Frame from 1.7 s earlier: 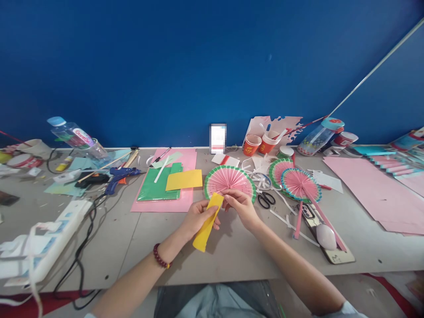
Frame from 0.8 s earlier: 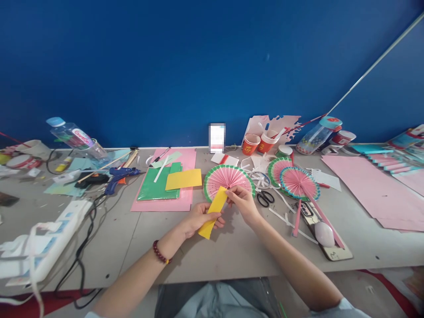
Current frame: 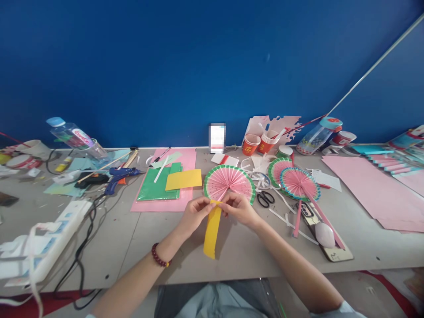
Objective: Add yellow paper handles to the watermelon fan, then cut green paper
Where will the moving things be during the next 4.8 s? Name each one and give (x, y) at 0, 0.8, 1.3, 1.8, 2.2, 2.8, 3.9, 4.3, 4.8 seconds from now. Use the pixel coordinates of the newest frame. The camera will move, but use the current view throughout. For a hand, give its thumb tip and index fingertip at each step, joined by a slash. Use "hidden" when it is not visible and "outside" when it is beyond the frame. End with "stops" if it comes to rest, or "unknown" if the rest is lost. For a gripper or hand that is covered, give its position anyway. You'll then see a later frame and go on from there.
folded yellow paper strip: (213, 230) (211, 230) (206, 238) (212, 221) (215, 206) (209, 195) (212, 195) (221, 211) (226, 227)
left hand: (216, 204)/(215, 208) (216, 204)/(211, 210) (211, 204)/(206, 213) (213, 201)/(210, 204) (210, 199)/(208, 199) (201, 191)/(201, 192) (205, 194)/(204, 194) (220, 217)/(216, 213) (226, 226)/(228, 226)
right hand: (219, 205)/(223, 207) (219, 205)/(220, 207) (217, 209)/(219, 211) (214, 213)/(213, 206) (219, 203)/(218, 202) (224, 197)/(225, 196) (230, 188)/(228, 191) (230, 191)/(231, 196) (228, 202)/(228, 207)

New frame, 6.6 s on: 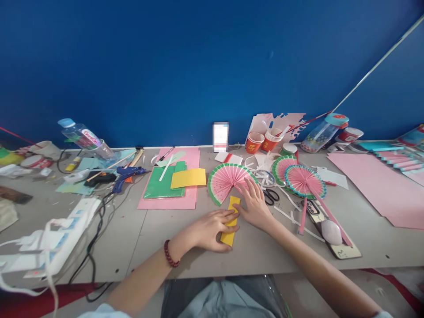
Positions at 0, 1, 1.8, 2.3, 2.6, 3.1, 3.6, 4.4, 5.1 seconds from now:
folded yellow paper strip: (231, 222) (231, 224) (230, 219) (230, 220) (237, 249) (230, 200) (225, 198) (222, 242) (225, 221)
left hand: (231, 254)/(239, 232) (238, 222)/(241, 210) (245, 264)/(238, 233) (237, 267)/(237, 248) (230, 286)/(240, 280) (210, 198)/(209, 194) (218, 197)/(216, 197) (233, 222)/(238, 219) (232, 213)/(228, 204)
right hand: (236, 203)/(237, 185) (240, 195)/(241, 182) (239, 195)/(240, 182) (243, 195)/(239, 182) (243, 194)/(238, 185) (240, 203)/(236, 204) (241, 195)/(234, 196) (241, 220)/(231, 222) (233, 203)/(231, 204)

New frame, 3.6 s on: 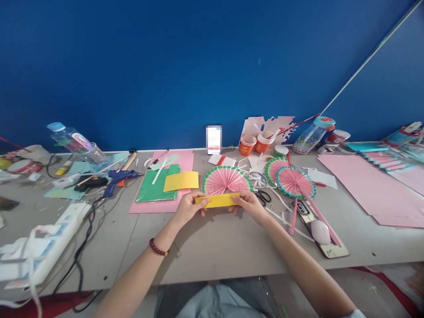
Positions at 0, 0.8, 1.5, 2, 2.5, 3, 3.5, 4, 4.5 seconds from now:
folded yellow paper strip: (217, 201) (213, 245) (216, 223) (217, 232) (217, 233) (218, 235) (219, 239) (224, 225) (222, 218)
left hand: (210, 200)/(208, 199) (223, 225)/(229, 222) (223, 215)/(220, 206) (219, 209)/(219, 207) (219, 208)/(218, 209) (219, 209)/(215, 211) (218, 209)/(217, 219) (214, 205)/(214, 209) (213, 203)/(212, 206)
right hand: (232, 197)/(226, 198) (232, 223)/(223, 224) (224, 206)/(223, 206) (221, 210)/(221, 211) (221, 211)/(220, 211) (221, 208)/(221, 211) (219, 212)/(220, 217) (217, 215)/(219, 215) (216, 215)/(216, 212)

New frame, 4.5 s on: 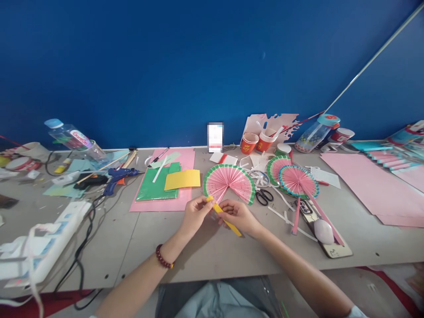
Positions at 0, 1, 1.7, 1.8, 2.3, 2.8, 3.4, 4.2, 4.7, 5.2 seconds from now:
folded yellow paper strip: (224, 217) (221, 211) (222, 212) (221, 211) (216, 203) (214, 202) (211, 201) (210, 197) (214, 204) (215, 207)
left hand: (215, 202)/(214, 205) (215, 201)/(214, 205) (219, 205)/(219, 212) (217, 203)/(216, 212) (209, 196)/(209, 203) (216, 202)/(216, 205) (213, 200)/(212, 202) (214, 199)/(214, 207) (219, 204)/(218, 210) (206, 192)/(203, 202)
right hand: (217, 214)/(217, 211) (219, 211)/(220, 211) (219, 210)/(219, 212) (219, 211)/(219, 213) (221, 208)/(220, 211) (220, 210)/(218, 211) (222, 207)/(221, 210) (221, 209)/(221, 214) (217, 215)/(216, 219) (216, 215)/(221, 222)

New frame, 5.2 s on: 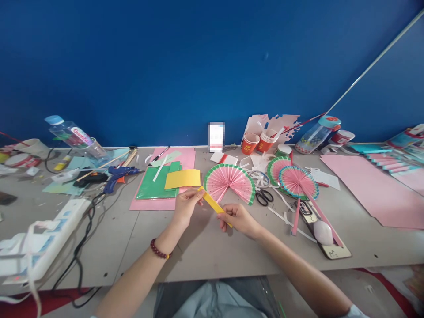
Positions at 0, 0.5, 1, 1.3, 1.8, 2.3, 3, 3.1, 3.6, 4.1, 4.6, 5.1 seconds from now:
folded yellow paper strip: (216, 207) (217, 205) (217, 203) (211, 197) (209, 197) (215, 210) (215, 204) (215, 203) (214, 198) (215, 197) (215, 206) (209, 222)
left hand: (206, 191)/(204, 201) (214, 199)/(213, 206) (217, 201)/(215, 211) (204, 190)/(204, 199) (201, 189)/(200, 197) (183, 178)/(187, 182) (206, 198)/(210, 202) (208, 200)/(210, 202) (206, 195)/(207, 194) (204, 195)/(207, 193) (198, 201)/(212, 204) (220, 217)/(222, 223)
right hand: (217, 214)/(222, 222) (219, 212)/(220, 219) (219, 209)/(218, 216) (221, 207)/(220, 213) (223, 205)/(219, 209) (218, 218)/(222, 223) (222, 212)/(222, 214) (223, 211)/(223, 214) (230, 200)/(225, 199) (231, 198)/(227, 196) (234, 203)/(229, 203) (225, 217)/(219, 211)

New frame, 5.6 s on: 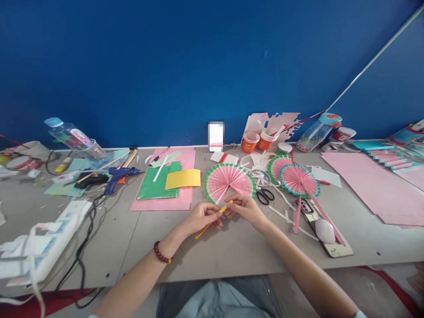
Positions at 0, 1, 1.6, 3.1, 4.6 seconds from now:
folded yellow paper strip: (214, 219) (216, 224) (213, 219) (217, 222) (222, 199)
left hand: (224, 213)/(224, 216) (225, 210)/(226, 218) (221, 205)/(219, 205) (223, 209)/(227, 205) (213, 200)/(210, 197)
right hand: (227, 204)/(225, 203) (227, 204)/(226, 205) (227, 204)/(227, 205) (228, 203)/(227, 199) (235, 199)/(233, 195)

